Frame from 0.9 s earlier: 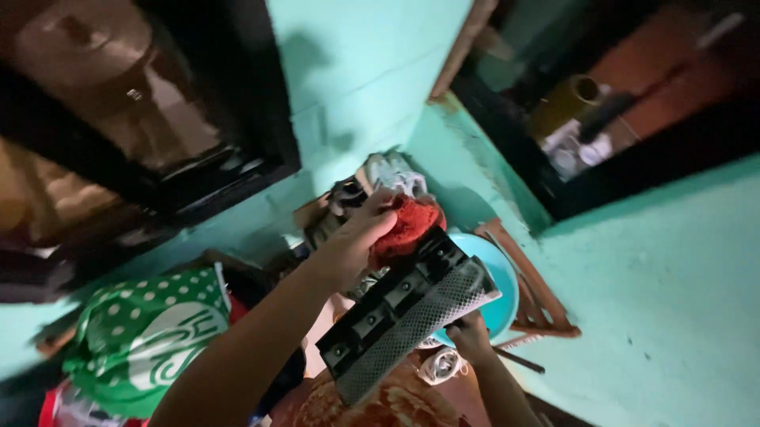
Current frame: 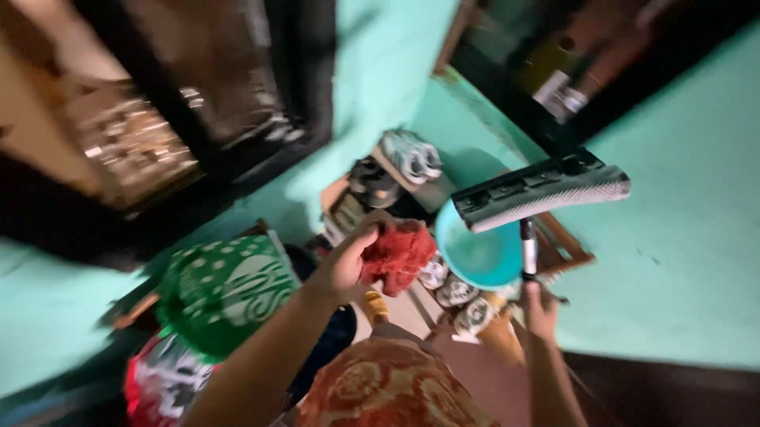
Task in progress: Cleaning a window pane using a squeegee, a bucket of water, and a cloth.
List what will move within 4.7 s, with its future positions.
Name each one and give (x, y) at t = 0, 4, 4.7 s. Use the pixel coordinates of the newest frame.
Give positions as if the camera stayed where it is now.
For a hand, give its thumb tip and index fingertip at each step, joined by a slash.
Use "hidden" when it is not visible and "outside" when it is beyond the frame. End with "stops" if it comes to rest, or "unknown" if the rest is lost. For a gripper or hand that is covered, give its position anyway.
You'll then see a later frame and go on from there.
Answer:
long-handled squeegee: (528, 249) (418, 81) (456, 253)
red cloth: (398, 255) (263, 279) (360, 226)
left hand: (381, 238)/(401, 230) (237, 265)/(263, 259) (358, 232)/(360, 228)
right hand: (532, 280)/(534, 285) (444, 78)/(456, 92) (469, 259)/(468, 266)

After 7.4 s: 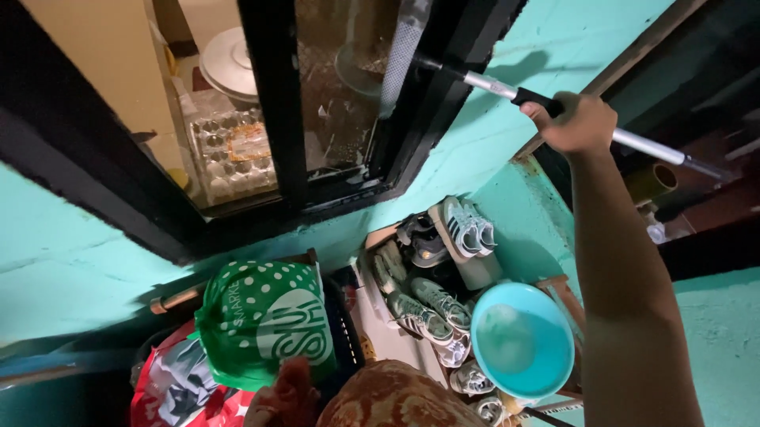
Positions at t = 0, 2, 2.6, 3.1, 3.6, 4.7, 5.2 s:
long-handled squeegee: (505, 90) (404, 171) (398, 165) (414, 167) (450, 177) (473, 378) (502, 318)
red cloth: (293, 385) hidden hidden hidden (295, 384) (394, 329) (329, 364)
right hand: (521, 105)/(554, 127) (423, 176)/(446, 172) (414, 169)/(434, 165) (430, 174)/(452, 172) (458, 185)/(481, 191) (484, 388)/(497, 371) (505, 341)/(501, 356)

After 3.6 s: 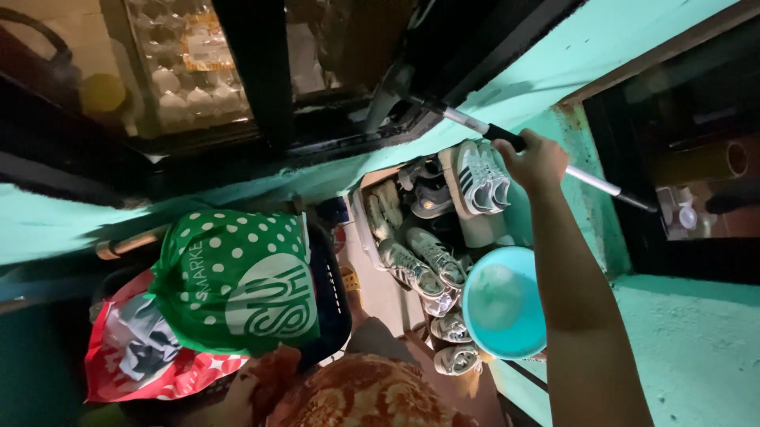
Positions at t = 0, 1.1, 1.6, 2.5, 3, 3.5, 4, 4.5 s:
long-handled squeegee: (481, 127) (462, 350) (507, 299) (491, 355) (487, 329) (494, 330) (548, 358) (548, 358)
red cloth: (275, 371) (398, 341) (315, 349) (350, 328) (391, 306) (456, 318) (485, 331) (483, 356)
left hand: (269, 368)/(294, 359) (389, 344)/(398, 348) (309, 343)/(318, 340) (351, 308)/(366, 301) (390, 321)/(396, 288) (456, 319)/(457, 308) (473, 314)/(476, 312) (470, 355)/(436, 263)
right hand: (490, 142)/(517, 151) (474, 364)/(490, 349) (507, 327)/(499, 338) (484, 372)/(466, 383) (469, 357)/(466, 350) (485, 349)/(492, 348) (493, 336)/(494, 323) (526, 326)/(533, 311)

